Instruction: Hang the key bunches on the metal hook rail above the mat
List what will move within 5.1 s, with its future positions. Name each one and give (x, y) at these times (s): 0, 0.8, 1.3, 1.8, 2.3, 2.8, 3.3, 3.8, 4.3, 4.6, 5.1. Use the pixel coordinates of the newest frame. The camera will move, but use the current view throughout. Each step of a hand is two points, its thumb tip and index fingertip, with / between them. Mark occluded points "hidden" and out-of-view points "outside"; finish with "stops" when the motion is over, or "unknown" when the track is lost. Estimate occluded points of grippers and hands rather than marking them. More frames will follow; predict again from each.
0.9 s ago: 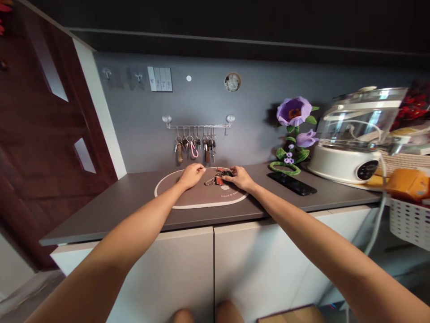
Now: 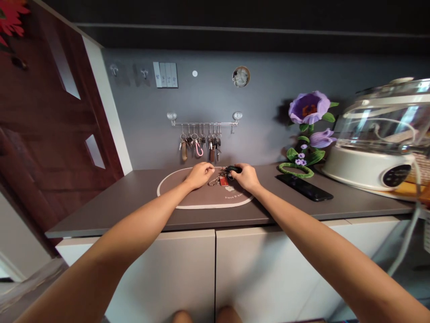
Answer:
key bunch with black car fob: (226, 175) (223, 165) (222, 165) (223, 163) (216, 168) (213, 170) (217, 171) (218, 165) (223, 144) stops
left hand: (213, 170)/(215, 171) (219, 166)/(219, 163) (219, 165)/(219, 169) (211, 159)/(215, 161) (203, 155)/(209, 158) (206, 156)/(210, 158) (212, 157)/(215, 159) (209, 157)/(210, 154) (208, 160)/(210, 158) stops
right hand: (232, 171)/(232, 166) (229, 161)/(229, 153) (227, 162)/(227, 154) (230, 160)/(230, 152) (230, 159)/(226, 164) (224, 164)/(221, 165) (221, 162)/(221, 165) (224, 152)/(224, 156) (231, 131)/(230, 134) (229, 129)/(227, 131) (228, 132)/(226, 135)

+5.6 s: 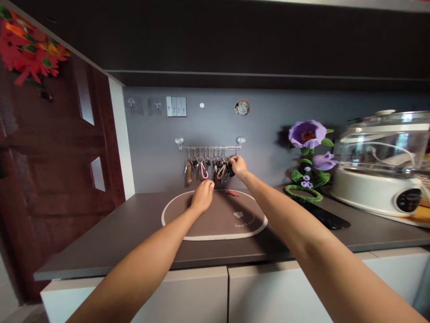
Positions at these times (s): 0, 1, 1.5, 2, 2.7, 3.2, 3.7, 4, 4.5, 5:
small red key: (232, 192) (232, 192) (228, 194) (227, 195) (226, 187) (233, 171) (240, 158) stops
left hand: (212, 184)/(215, 185) (214, 190)/(217, 192) (215, 191)/(217, 192) (214, 190)/(216, 192) (214, 190)/(216, 191) (215, 191)/(217, 189) (215, 191)/(217, 190) (215, 192)/(217, 190) (218, 195)/(212, 180) (206, 207)/(192, 175)
right hand: (232, 160)/(229, 161) (228, 190)/(225, 192) (228, 192)/(226, 192) (226, 192)/(226, 194) (225, 182)/(227, 182) (231, 167)/(233, 170) (239, 153)/(238, 157) (239, 157)/(238, 160) (236, 168)/(243, 159) (226, 205)/(236, 175)

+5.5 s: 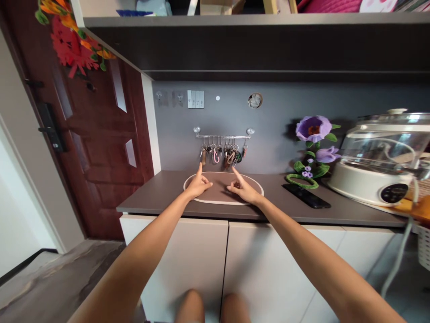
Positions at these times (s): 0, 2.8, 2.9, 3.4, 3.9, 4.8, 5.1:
key bunch with black car fob: (234, 156) hidden (239, 179) stops
small red key: (244, 151) hidden (240, 182) stops
key bunch with long tan tag: (203, 156) (205, 176) (200, 179) (190, 183) hidden hidden hidden
key bunch with pink loop: (215, 154) (210, 176) (205, 179) stops
left hand: (213, 184)/(200, 164) (210, 166)/(212, 167) (207, 170)/(207, 170) (206, 174)/(206, 167) (210, 166)/(203, 173) (197, 165)/(196, 182) (205, 163)/(202, 170)

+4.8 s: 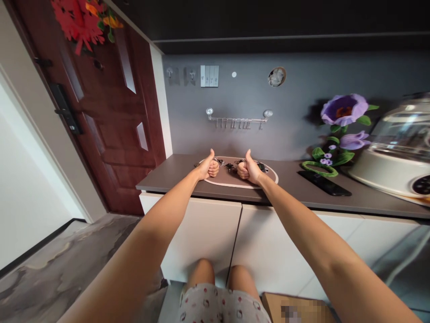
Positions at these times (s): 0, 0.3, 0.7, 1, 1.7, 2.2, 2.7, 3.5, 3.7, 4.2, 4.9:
key bunch with long tan tag: hidden hidden hidden hidden hidden (211, 162) (208, 161) (210, 159) (211, 158) (214, 156) (216, 142)
left hand: (212, 148)/(210, 166) (219, 147)/(216, 154) (214, 153)/(215, 154) (215, 159)/(217, 160) (217, 162)/(216, 164) (214, 157)/(214, 160) (213, 150)/(214, 153) (215, 146)/(214, 147) (216, 147)/(214, 148) (217, 146)/(216, 148) (208, 145)/(210, 148)
right hand: (249, 149)/(247, 168) (227, 144)/(227, 149) (222, 153)/(220, 154) (222, 157)/(220, 159) (220, 159)/(219, 160) (220, 159)/(219, 161) (219, 154)/(216, 152) (218, 148)/(218, 149) (219, 147)/(219, 148) (219, 145)/(219, 147) (221, 132)/(221, 135)

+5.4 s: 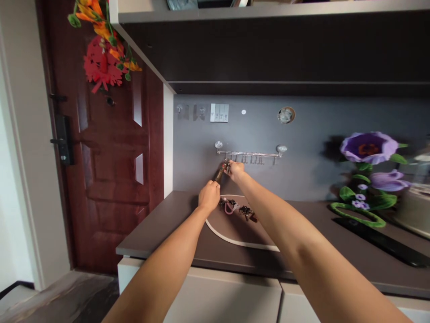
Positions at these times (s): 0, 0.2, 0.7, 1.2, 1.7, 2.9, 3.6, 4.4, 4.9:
key bunch with pink loop: (228, 207) (228, 207) (228, 207) (228, 207) (228, 207) (228, 207) (227, 206) (228, 202) (230, 198)
left hand: (218, 185)/(220, 189) (218, 185)/(219, 189) (217, 187)/(218, 191) (218, 191)/(220, 193) (220, 200)/(220, 200) (219, 201)/(216, 203) (212, 199)/(216, 200) (218, 187)/(219, 187) (219, 183)/(221, 184)
right hand: (229, 161)/(228, 161) (229, 161)/(227, 161) (227, 165)/(226, 166) (229, 169)/(227, 170) (232, 199)/(231, 198) (229, 201)/(226, 201) (229, 201)/(227, 201) (230, 192)/(227, 191) (229, 189)/(229, 187)

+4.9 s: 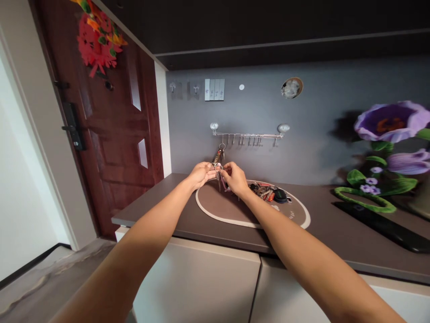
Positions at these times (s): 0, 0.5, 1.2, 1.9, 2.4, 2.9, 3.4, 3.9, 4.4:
key bunch with pink loop: (221, 179) (224, 179) (229, 174) (228, 155) stops
left hand: (213, 165)/(214, 165) (213, 163)/(213, 164) (220, 173)/(220, 175) (216, 175)/(218, 179) (217, 175)/(219, 178) (216, 175)/(218, 179) (217, 177)/(219, 179) (224, 176)/(225, 177) (227, 183)/(223, 187)

